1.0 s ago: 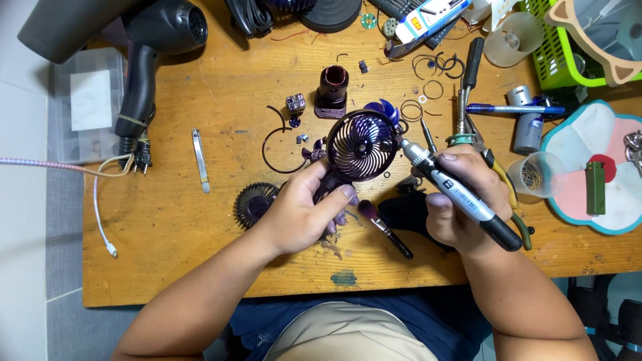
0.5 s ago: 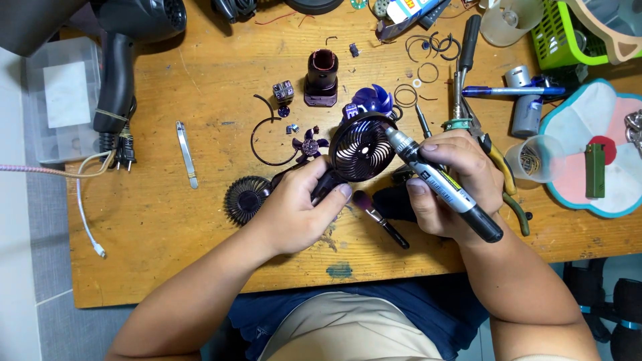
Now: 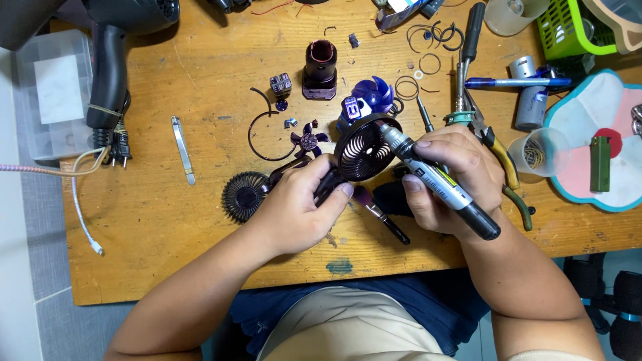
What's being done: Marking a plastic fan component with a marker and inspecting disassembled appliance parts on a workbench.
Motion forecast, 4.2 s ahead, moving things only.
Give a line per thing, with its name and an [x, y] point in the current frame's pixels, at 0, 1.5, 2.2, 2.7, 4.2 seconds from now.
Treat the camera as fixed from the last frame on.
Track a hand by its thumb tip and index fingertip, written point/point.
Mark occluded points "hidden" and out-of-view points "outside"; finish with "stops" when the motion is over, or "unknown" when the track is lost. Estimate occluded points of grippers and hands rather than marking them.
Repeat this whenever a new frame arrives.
dark purple fan housing with handle: [359, 153] [355, 158] [348, 147] [343, 141] [350, 135]
black and silver permanent marker: [441, 183] [453, 177] [442, 178] [428, 192] [406, 214]
left hand: [338, 190]/[352, 178] [341, 191]/[338, 187] [335, 182]/[335, 176] [331, 180]/[335, 166] [341, 180]/[343, 153]
right hand: [408, 172]/[419, 147] [415, 166]/[427, 140] [404, 164]/[418, 144] [388, 179]/[407, 158] [369, 207]/[377, 180]

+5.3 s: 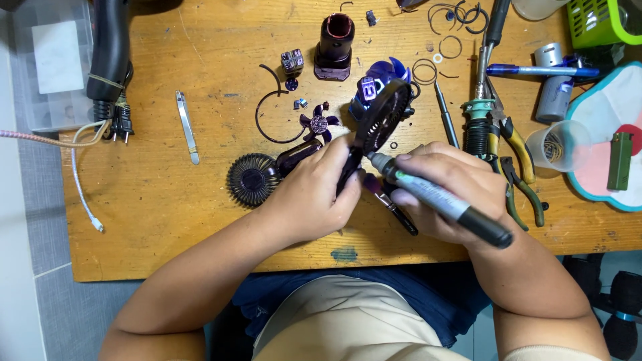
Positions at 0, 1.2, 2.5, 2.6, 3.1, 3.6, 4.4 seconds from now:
dark purple fan housing with handle: [377, 124] [386, 145] [379, 135] [379, 136] [375, 133] [377, 135] [373, 131]
black and silver permanent marker: [438, 200] [513, 159] [475, 169] [472, 170] [449, 184] [464, 174] [434, 186]
left hand: [354, 173]/[366, 137] [362, 192]/[369, 182] [359, 180]/[368, 159] [358, 182]/[366, 163] [354, 176]/[366, 152] [356, 179]/[364, 164] [353, 175]/[363, 156]
right hand: [393, 194]/[395, 162] [463, 140]/[481, 132] [430, 168]/[442, 133] [423, 167]/[438, 134] [406, 180]/[412, 150] [416, 173]/[424, 142] [406, 174]/[391, 172]

